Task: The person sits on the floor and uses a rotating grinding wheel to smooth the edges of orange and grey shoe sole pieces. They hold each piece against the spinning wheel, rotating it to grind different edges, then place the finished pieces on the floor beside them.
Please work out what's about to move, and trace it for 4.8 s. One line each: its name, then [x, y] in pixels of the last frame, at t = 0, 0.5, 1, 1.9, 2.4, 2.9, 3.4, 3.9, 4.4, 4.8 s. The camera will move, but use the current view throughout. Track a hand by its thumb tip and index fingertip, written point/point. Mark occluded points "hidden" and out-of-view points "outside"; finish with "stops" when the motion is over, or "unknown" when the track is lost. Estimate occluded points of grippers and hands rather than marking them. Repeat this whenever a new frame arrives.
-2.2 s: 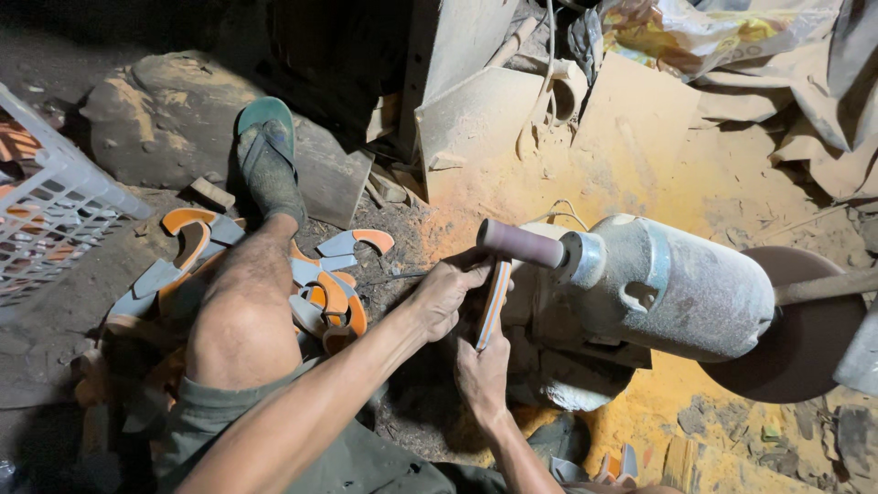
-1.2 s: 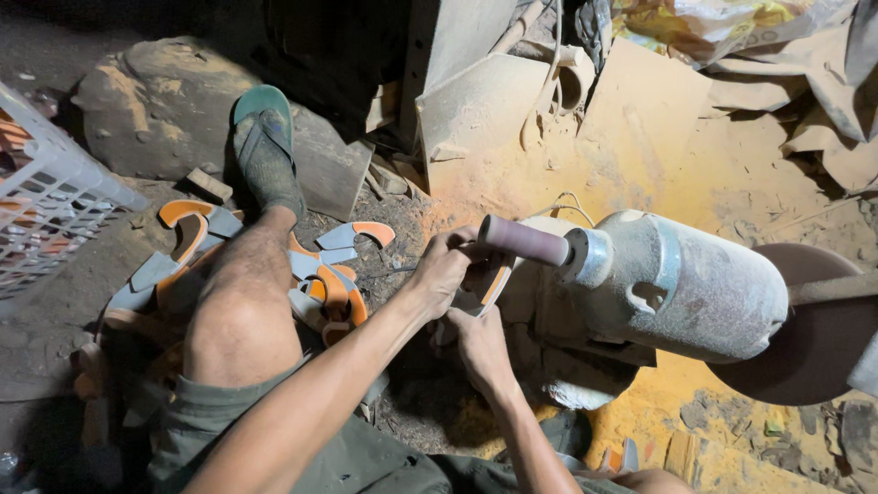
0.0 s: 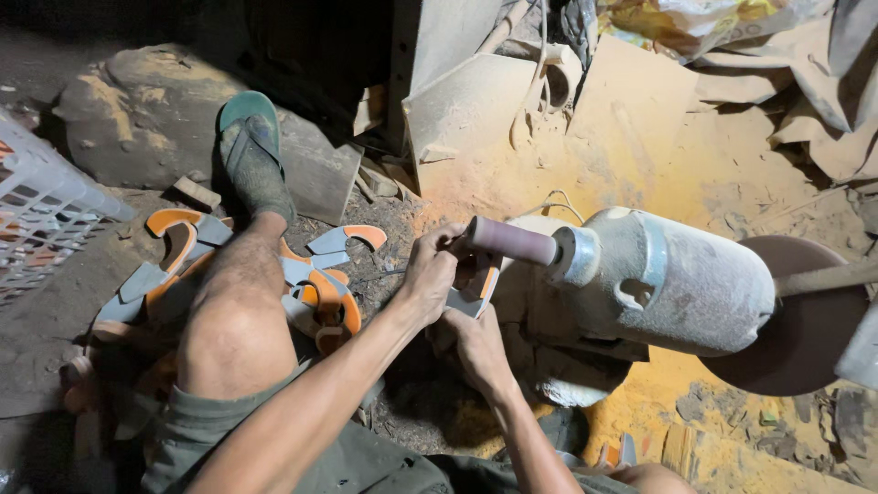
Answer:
curved orange and grey sole piece: [483, 281] [492, 299] [476, 297] [489, 249] [482, 282] [479, 312] [494, 309] [499, 306] [498, 290] [497, 265]
left hand: [463, 251]/[477, 237] [487, 275]/[495, 274] [475, 265]/[480, 262] [479, 197]/[480, 202] [473, 236]/[481, 236] [472, 270]/[488, 273] [473, 272]/[502, 273] [480, 269]/[502, 270] [479, 227]/[499, 238] [491, 208]/[505, 202]
right hand: [444, 314]/[437, 319] [424, 330]/[425, 316] [409, 311]/[403, 307] [459, 273]/[452, 290] [446, 308]/[429, 312] [447, 356]/[462, 341] [514, 334]/[515, 331] [525, 325]/[521, 335] [515, 293]/[500, 320] [510, 278]/[494, 288]

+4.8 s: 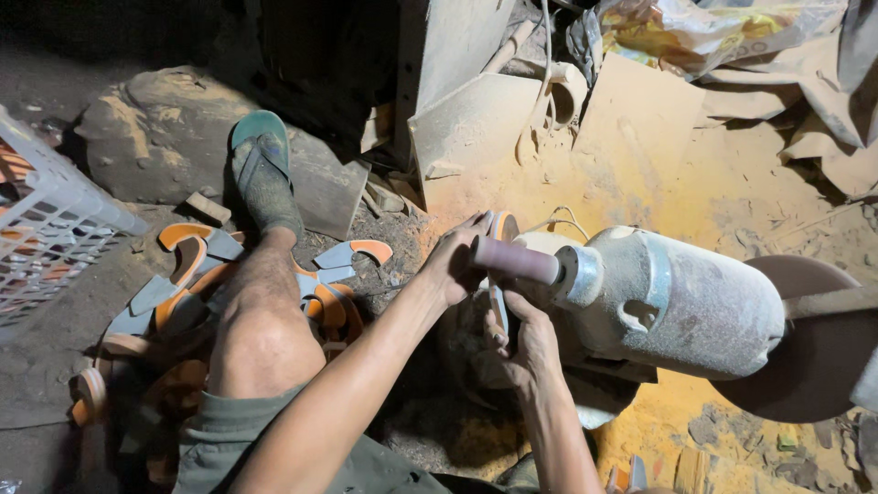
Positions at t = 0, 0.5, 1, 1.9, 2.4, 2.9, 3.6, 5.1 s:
curved orange and grey sole piece: [497, 279] [500, 276] [496, 321] [489, 315] [495, 272] [491, 296] [496, 328] [484, 321]
left hand: [491, 222]/[504, 216] [492, 213]/[511, 215] [481, 276]/[500, 285] [478, 259]/[498, 266] [489, 208]/[492, 213] [483, 230]/[494, 235] [486, 291]/[509, 297] [482, 266]/[493, 273]
right hand: [510, 292]/[494, 302] [516, 292]/[498, 296] [517, 331]/[504, 340] [504, 321]/[485, 333] [500, 291]/[488, 299] [506, 302]/[488, 314] [506, 339]/[486, 345] [495, 291]/[481, 296]

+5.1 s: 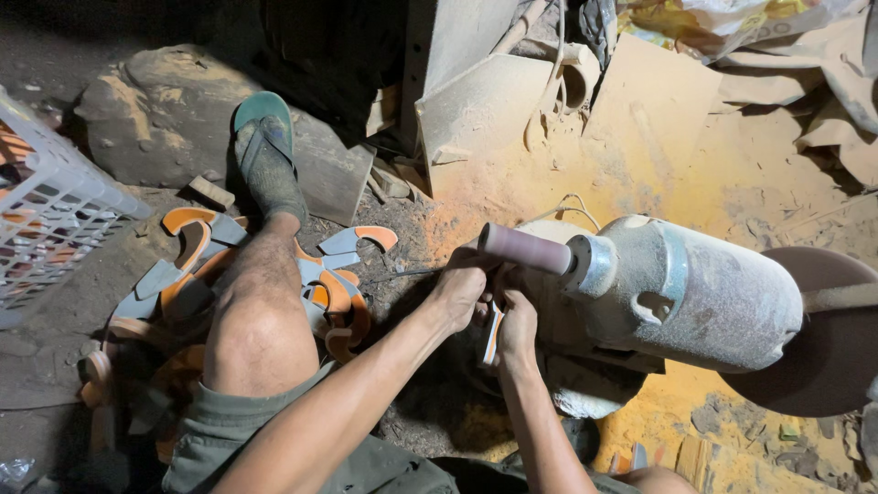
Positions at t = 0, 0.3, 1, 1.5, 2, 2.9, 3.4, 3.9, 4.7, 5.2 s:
curved orange and grey sole piece: [494, 316] [495, 327] [498, 276] [524, 231] [530, 230] [520, 241] [525, 242] [506, 267] [496, 297] [513, 267]
left hand: [494, 260]/[504, 266] [495, 270]/[507, 286] [483, 259]/[495, 259] [505, 244]/[515, 240] [506, 241]/[517, 234] [492, 257]/[507, 252] [490, 272]/[501, 274] [497, 246]/[509, 240] [478, 280]/[484, 292] [491, 245]/[502, 238]
right hand: [506, 285]/[491, 289] [525, 286]/[489, 308] [470, 307]/[469, 316] [490, 282]/[488, 300] [493, 279]/[491, 299] [479, 292]/[481, 309] [491, 296]/[490, 299] [485, 304]/[499, 315] [493, 335]/[507, 341] [502, 292]/[503, 290]

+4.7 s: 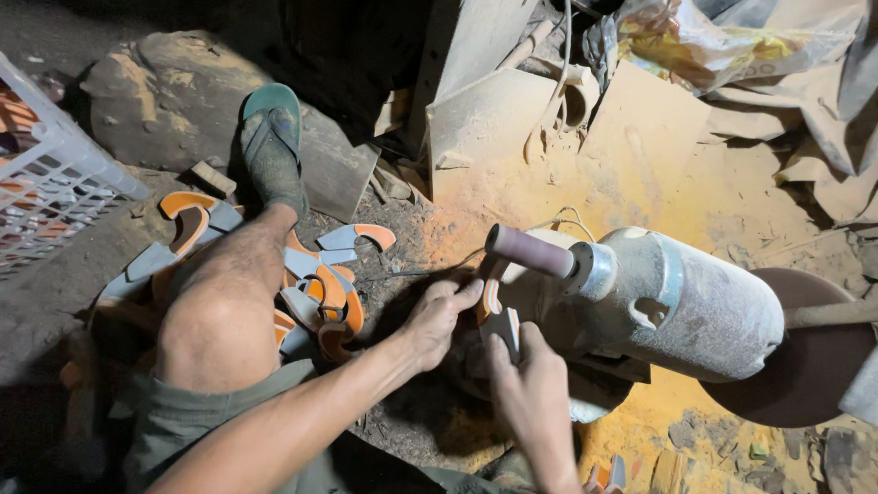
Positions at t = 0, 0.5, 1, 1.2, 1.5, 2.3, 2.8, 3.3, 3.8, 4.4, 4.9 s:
curved orange and grey sole piece: [494, 302] [512, 274] [510, 275] [499, 302] [500, 292] [512, 268] [490, 311] [494, 299] [502, 274] [493, 302] [500, 274]
left hand: [476, 286]/[482, 298] [491, 253]/[502, 247] [488, 250]/[496, 251] [479, 281]/[491, 288] [477, 277]/[486, 273] [491, 247]/[504, 240] [473, 283]/[490, 295] [493, 219]/[503, 228] [503, 190]/[517, 199] [495, 229]/[510, 246] [489, 195]/[500, 204]
right hand: [492, 336]/[504, 343] [502, 296]/[502, 295] [502, 301]/[501, 297] [504, 326]/[498, 319] [504, 318]/[496, 311] [502, 291]/[497, 287] [504, 340]/[493, 335] [513, 308]/[482, 306] [513, 288]/[502, 290] [500, 314]/[479, 312] [516, 288]/[502, 293]

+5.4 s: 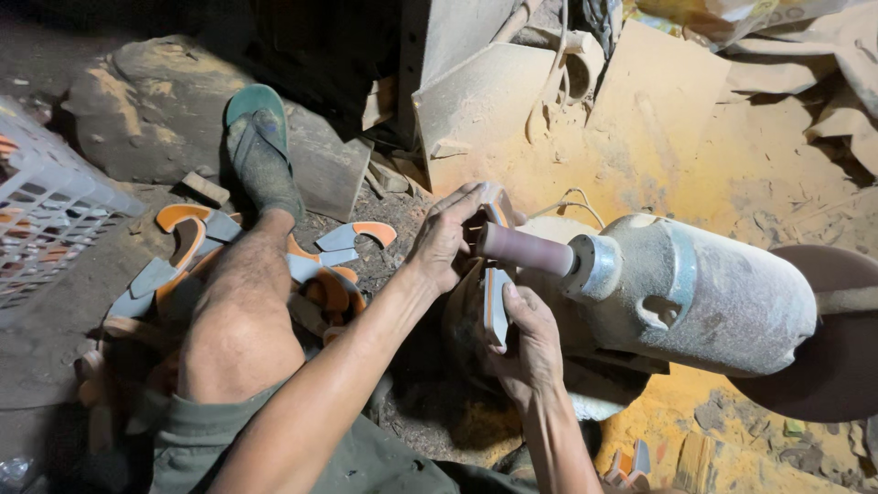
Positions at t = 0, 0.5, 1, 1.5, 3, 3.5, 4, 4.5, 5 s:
curved orange and grey sole piece: [495, 270] [490, 312] [489, 326] [489, 312] [526, 220] [522, 238] [506, 229] [508, 227] [478, 259]
left hand: [483, 188]/[500, 193] [493, 227]/[510, 244] [488, 280]/[501, 290] [489, 264]/[508, 258] [501, 243]/[514, 226] [493, 254]/[503, 252] [497, 253]/[505, 254] [501, 250]/[512, 250] [468, 282]/[473, 257]
right hand: [514, 285]/[497, 296] [492, 329]/[476, 317] [502, 305]/[470, 326] [504, 293]/[474, 310] [476, 281]/[472, 291] [469, 292]/[467, 292] [497, 290]/[498, 306] [497, 283]/[501, 301] [473, 310]/[469, 311]

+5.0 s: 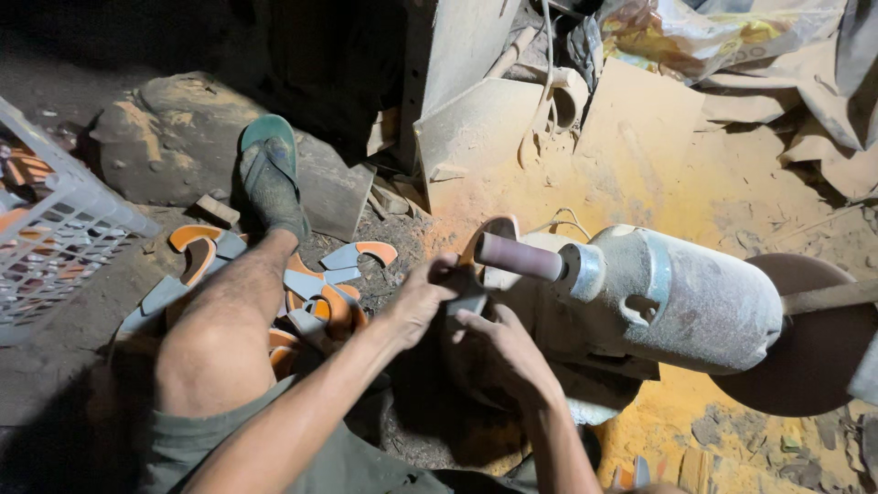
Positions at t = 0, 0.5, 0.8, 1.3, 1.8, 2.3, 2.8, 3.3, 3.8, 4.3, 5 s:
curved orange and grey sole piece: [473, 266] [485, 289] [498, 279] [503, 263] [496, 288] [499, 299] [505, 264] [497, 316] [498, 276] [491, 311] [503, 274]
left hand: [464, 288]/[469, 265] [475, 283]/[475, 245] [494, 266]/[505, 245] [494, 245]/[509, 235] [489, 250]/[505, 246] [489, 281]/[501, 261] [498, 251]/[513, 233] [495, 292]/[509, 286] [488, 252]/[501, 231] [489, 284]/[498, 268] [490, 240]/[506, 233]
right hand: [469, 311]/[465, 313] [466, 316]/[475, 330] [469, 296]/[470, 309] [476, 286]/[478, 304] [471, 297]/[469, 310] [470, 313]/[472, 330] [474, 291]/[477, 310] [464, 338]/[468, 361] [476, 283]/[479, 296] [468, 314]/[471, 333] [485, 289]/[494, 316]

